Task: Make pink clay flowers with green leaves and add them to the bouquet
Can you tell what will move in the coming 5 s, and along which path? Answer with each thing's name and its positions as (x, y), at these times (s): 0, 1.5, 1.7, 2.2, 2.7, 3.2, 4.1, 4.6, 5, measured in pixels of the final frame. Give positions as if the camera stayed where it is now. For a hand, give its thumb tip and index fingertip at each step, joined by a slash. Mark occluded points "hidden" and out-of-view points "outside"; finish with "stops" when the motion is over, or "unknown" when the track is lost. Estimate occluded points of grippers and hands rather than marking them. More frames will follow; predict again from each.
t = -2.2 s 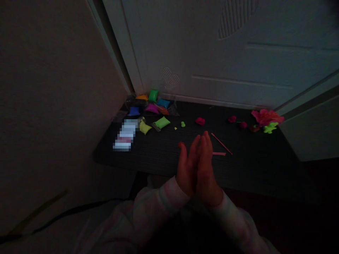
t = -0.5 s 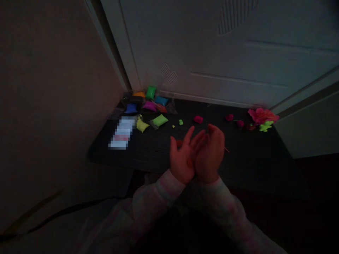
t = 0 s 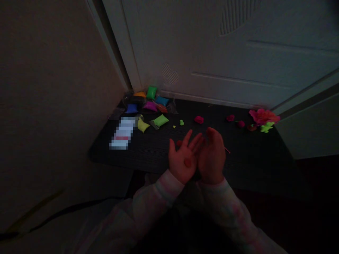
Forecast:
orange-red clay disc: (188, 163) (196, 141) (192, 149) (194, 152) (183, 163) hidden hidden (193, 165) (195, 155)
left hand: (172, 137)/(192, 129) (178, 142)/(180, 140) (188, 148)/(187, 141) (194, 154)/(189, 145) (173, 135)/(192, 135) (174, 130)/(197, 122) (166, 129)/(188, 112) (163, 131)/(178, 116) (162, 133)/(174, 118)
right hand: (217, 138)/(206, 129) (195, 144)/(195, 140) (194, 153)/(192, 146) (195, 156)/(193, 151) (183, 167)/(180, 167) (208, 133)/(198, 128) (216, 130)/(202, 128) (214, 129)/(198, 127) (196, 128)/(192, 129)

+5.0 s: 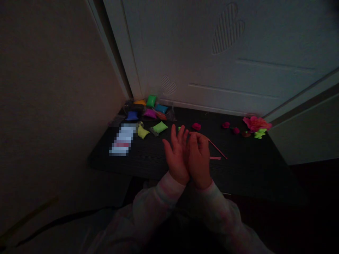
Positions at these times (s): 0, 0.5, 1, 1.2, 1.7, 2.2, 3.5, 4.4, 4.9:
orange-red clay disc: (194, 160) (196, 151) (197, 144) stops
tiny yellow-green clay bit: (173, 133) (173, 133) (173, 133) (173, 133) (173, 133) (172, 133) (176, 129) (189, 134) (189, 134)
left hand: (162, 139)/(173, 125) (161, 136)/(175, 128) (155, 131)/(158, 128) (163, 132)/(163, 130) (170, 137)/(173, 133) (175, 133)/(173, 131) (178, 130)/(176, 132) (186, 136)/(188, 130) (185, 130)/(184, 127)
right hand: (194, 135)/(190, 136) (187, 155)/(186, 147) (193, 147)/(193, 143) (196, 146)/(195, 142) (197, 146)/(196, 142) (197, 146)/(196, 143) (198, 144)/(197, 140) (198, 144)/(197, 140) (191, 131)/(189, 126)

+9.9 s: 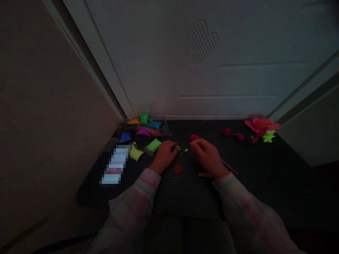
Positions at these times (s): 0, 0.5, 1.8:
right hand: (191, 143)/(191, 147) (193, 143)/(187, 139) (193, 142)/(189, 146)

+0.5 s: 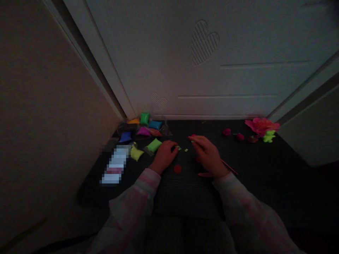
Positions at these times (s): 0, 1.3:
right hand: (193, 143)/(187, 139) (193, 142)/(189, 146)

